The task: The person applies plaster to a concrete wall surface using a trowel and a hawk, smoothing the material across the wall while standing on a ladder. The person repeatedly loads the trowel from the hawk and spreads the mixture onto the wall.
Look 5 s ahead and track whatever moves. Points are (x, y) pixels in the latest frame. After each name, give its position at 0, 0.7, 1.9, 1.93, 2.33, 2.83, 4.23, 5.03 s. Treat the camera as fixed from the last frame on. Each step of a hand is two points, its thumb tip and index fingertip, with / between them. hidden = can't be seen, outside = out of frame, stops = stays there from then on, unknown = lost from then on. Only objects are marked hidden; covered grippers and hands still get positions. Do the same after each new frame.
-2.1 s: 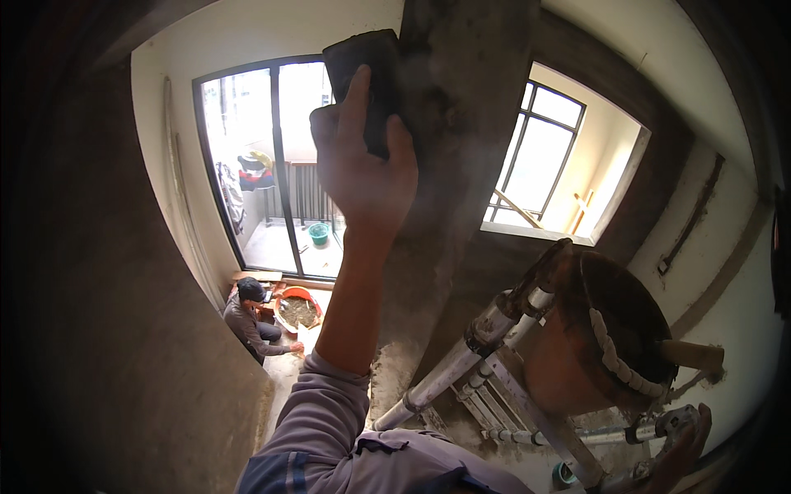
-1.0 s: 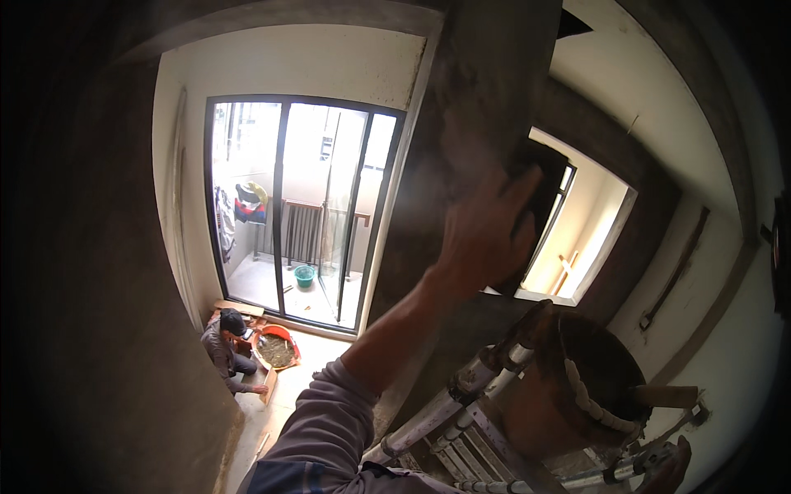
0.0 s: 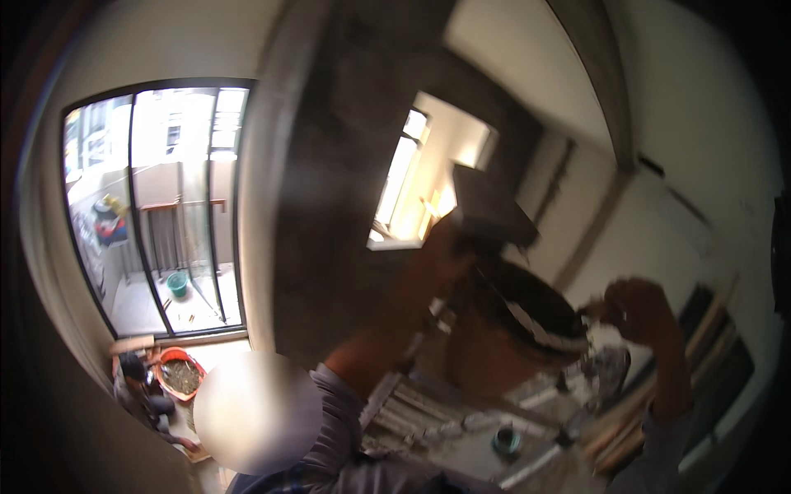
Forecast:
rectangular plastering float: (492, 210) (494, 219) (515, 224) (513, 224) (501, 229) (511, 226) (236, 19) (298, 22)
pointed trowel with wooden handle: (596, 310) (609, 269) (579, 255) (580, 256) (609, 242) (571, 273) (602, 312) (602, 312)
left hand: (471, 219)/(482, 205) (463, 215)/(476, 209) (488, 218)/(501, 212) (486, 218)/(499, 211) (473, 229)/(490, 221) (487, 213)/(504, 217) outside outside
right hand: (608, 321)/(617, 302) (651, 310)/(660, 288) (620, 322)/(627, 304) (621, 324)/(629, 306) (629, 309)/(643, 296) (628, 285)/(622, 311) (632, 345)/(622, 336) (616, 349)/(618, 341)

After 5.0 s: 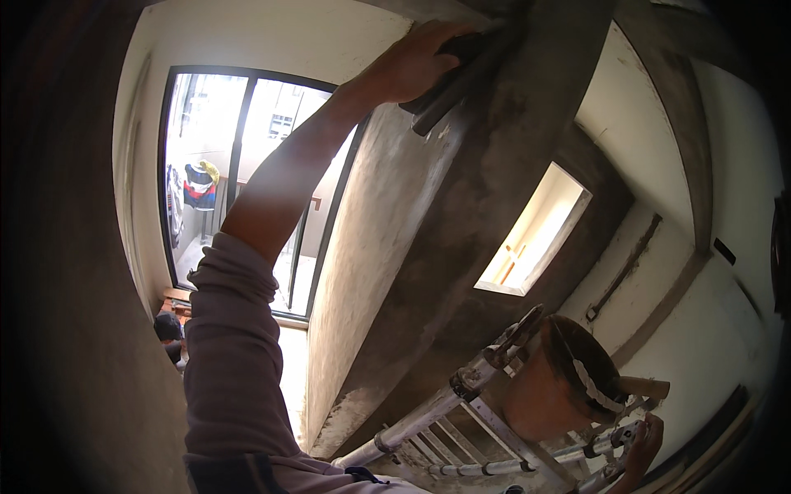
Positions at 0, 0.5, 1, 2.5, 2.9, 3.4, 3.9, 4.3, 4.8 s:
rectangular plastering float: (460, 80) (438, 132) (445, 93) (449, 122) (422, 211) (425, 152) (380, 156) (441, 103) (403, 168)
left hand: (455, 56)/(472, 27) (433, 116)/(444, 85) (445, 69)/(452, 42) (445, 89)/(448, 69) (408, 194)/(417, 154) (415, 127)/(417, 110) (374, 139)/(378, 127) (434, 80)/(435, 72) (389, 150)/(387, 123)

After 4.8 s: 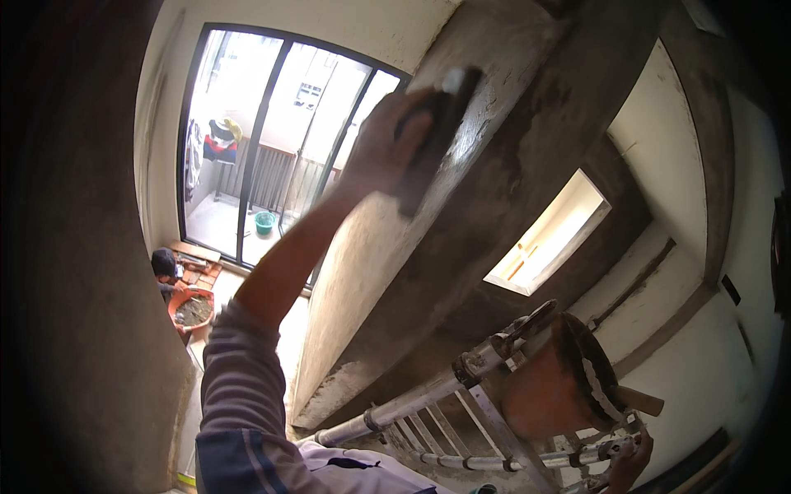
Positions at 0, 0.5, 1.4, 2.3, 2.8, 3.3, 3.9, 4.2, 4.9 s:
rectangular plastering float: (438, 140) (472, 110) (456, 185) (422, 214) (476, 83) (458, 177) (485, 53) (484, 69) (391, 244)
left hand: (427, 118)/(428, 94) (467, 83)/(468, 68) (441, 166)/(446, 144) (415, 187)/(422, 158) (469, 61)/(471, 52) (444, 173)/(454, 140) (480, 46)/(493, 31) (479, 64)/(498, 47) (382, 231)/(399, 227)
right hand: (632, 439)/(640, 430) (628, 436)/(641, 426) (631, 442)/(644, 432) (631, 441)/(644, 430) (628, 440)/(643, 430) (634, 450)/(646, 433) (637, 446)/(645, 431) (637, 450)/(645, 435) (637, 454)/(645, 439)

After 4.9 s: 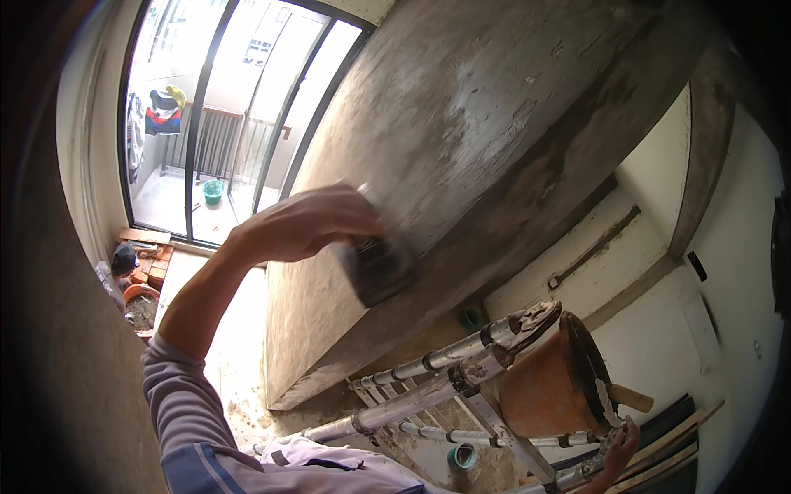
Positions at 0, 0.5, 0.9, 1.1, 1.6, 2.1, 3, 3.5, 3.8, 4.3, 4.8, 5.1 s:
rectangular plastering float: (376, 253) outside outside (516, 0) (509, 15) (496, 57) (284, 258) (328, 370) (428, 415) (603, 328) (605, 287) (613, 293)
pointed trowel with wooden handle: (629, 398) (629, 398) (629, 398) (629, 398) (629, 398) (629, 398) (629, 398) (629, 398) (629, 398) (620, 388) (635, 385) (642, 382)
left hand: (361, 235)/(386, 231) outside outside outside (526, 1)/outside (486, 48)/(521, 29) (263, 261)/(275, 239) (305, 379)/(322, 363) (397, 420)/(412, 406) (586, 329)/(590, 297) (585, 325)/(592, 295) (595, 288)/(601, 288)
right hand: (622, 435)/(629, 420) (620, 431)/(627, 415) (620, 431)/(626, 416) (621, 436)/(628, 420) (623, 431)/(627, 418) (622, 431)/(626, 416) (626, 425)/(630, 409) (638, 416)/(639, 406) (663, 400)/(672, 382) (625, 389)/(629, 377) (644, 434)/(654, 413) (641, 433)/(651, 419)

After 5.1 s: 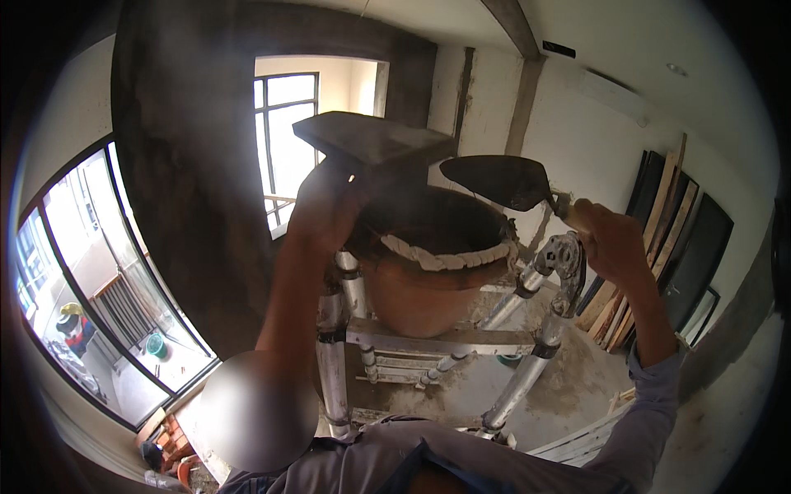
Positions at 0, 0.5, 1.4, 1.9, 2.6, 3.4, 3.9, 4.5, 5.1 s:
rectangular plastering float: (373, 141) (370, 151) (386, 135) (389, 147) (369, 183) (356, 140) (361, 146) (280, 223) hidden
pointed trowel with wooden handle: (522, 185) (512, 190) (470, 126) (528, 115) (493, 135) (447, 112) (469, 150) (519, 216) (528, 209)
left hand: (342, 158)/(356, 150) (332, 165)/(343, 154) (357, 152)/(373, 141) (360, 151)/(379, 140) (325, 178)/(364, 146) (329, 139)/(350, 128) (335, 162)/(349, 143) (260, 284)/(268, 229) unknown
right hand: (591, 231)/(585, 211) (584, 233)/(573, 206) (499, 179)/(498, 144) (575, 187)/(576, 155) (564, 183)/(562, 138) (549, 136)/(532, 138) (560, 149)/(549, 168) (514, 210)/(521, 200) (642, 165)/(626, 156)

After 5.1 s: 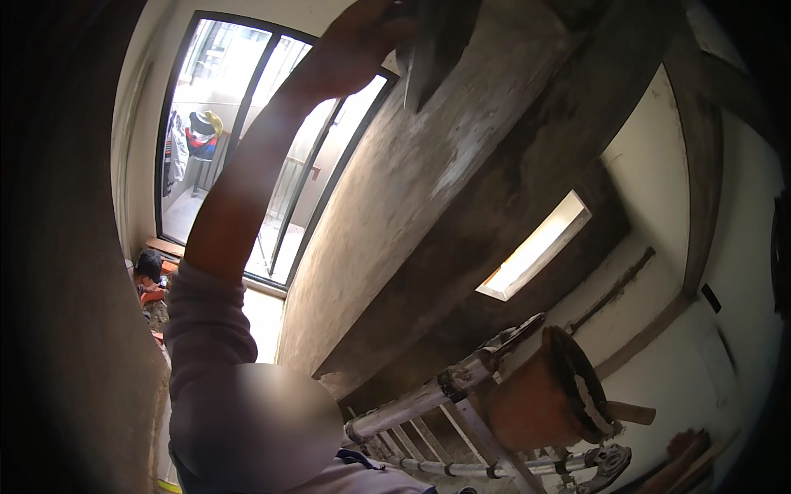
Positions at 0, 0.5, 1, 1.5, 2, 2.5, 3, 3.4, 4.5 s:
rectangular plastering float: (439, 47) (463, 61) (499, 68) (501, 88) (471, 105) (502, 62) (474, 119) (394, 196) (507, 46)
left hand: (405, 29)/(421, 2) (486, 35)/(497, 12) (507, 53)/(517, 29) (510, 70)/(519, 40) (433, 93)/(449, 82) (508, 45)/(529, 34) (470, 114)/(491, 96) (371, 171)/(394, 164) (515, 29)/(538, 17)
right hand: (699, 432)/(695, 421) (637, 455)/(643, 444) (624, 450)/(629, 442) stops

